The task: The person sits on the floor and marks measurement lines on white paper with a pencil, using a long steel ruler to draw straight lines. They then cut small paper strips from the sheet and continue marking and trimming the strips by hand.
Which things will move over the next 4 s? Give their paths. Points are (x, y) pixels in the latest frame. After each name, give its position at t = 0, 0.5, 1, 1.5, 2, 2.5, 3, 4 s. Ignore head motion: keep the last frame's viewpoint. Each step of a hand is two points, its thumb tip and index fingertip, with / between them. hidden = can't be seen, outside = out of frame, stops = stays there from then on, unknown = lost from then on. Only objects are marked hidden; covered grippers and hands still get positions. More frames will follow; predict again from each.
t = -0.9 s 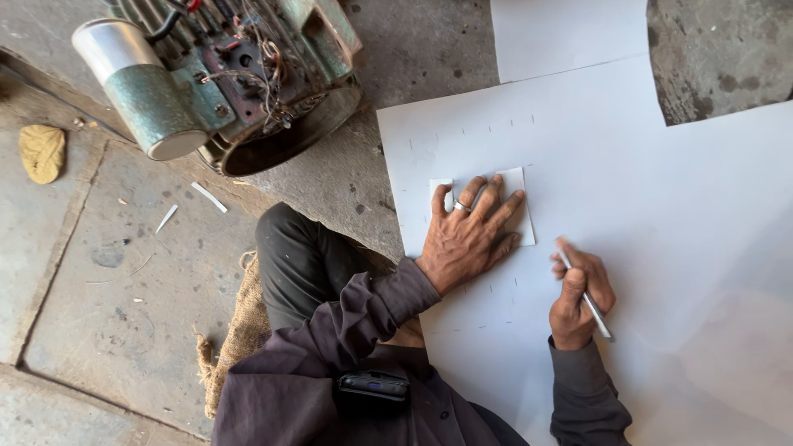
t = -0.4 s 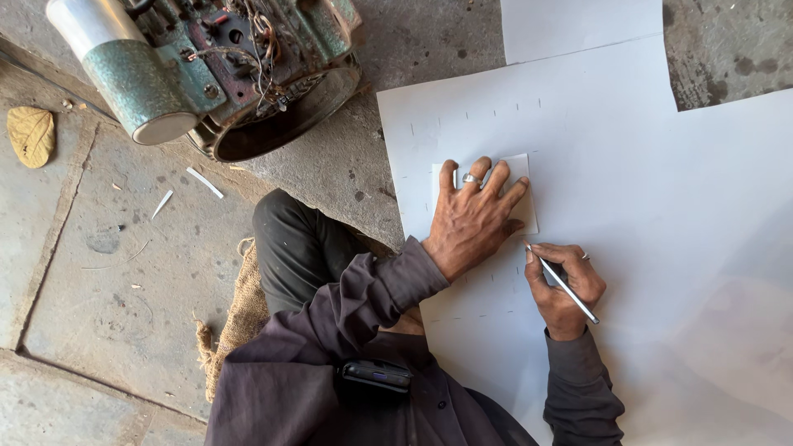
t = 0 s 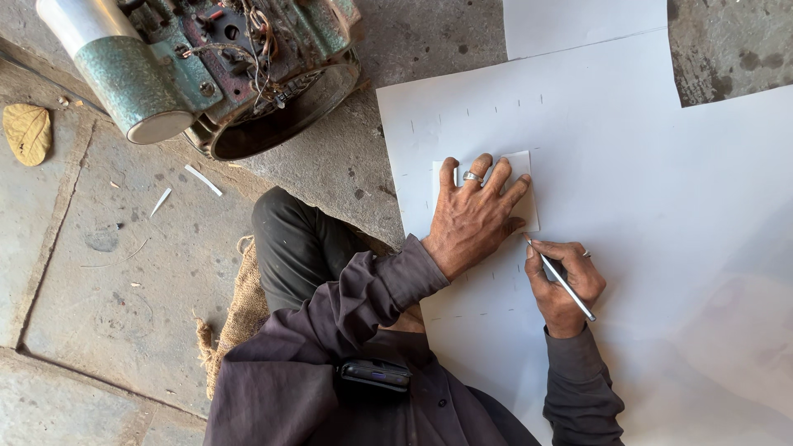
silver pencil: (561, 281) (558, 284) (568, 285) (608, 289) (579, 259) (576, 259) (576, 261) (607, 275)
small white rectangular paper piece: (504, 193) (504, 193) (504, 194) (516, 194) (533, 188) stops
left hand: (520, 227)/(523, 179) (520, 228)/(524, 180) (519, 227)/(523, 179) (532, 226)/(541, 176) (548, 218)/(552, 169) stops
right hand: (530, 249)/(538, 244) (528, 249)/(537, 246) (551, 248)/(555, 249) (598, 241)/(588, 227) (557, 226)/(563, 213) (555, 226)/(561, 213) (556, 226)/(561, 214) (571, 242)/(573, 234)

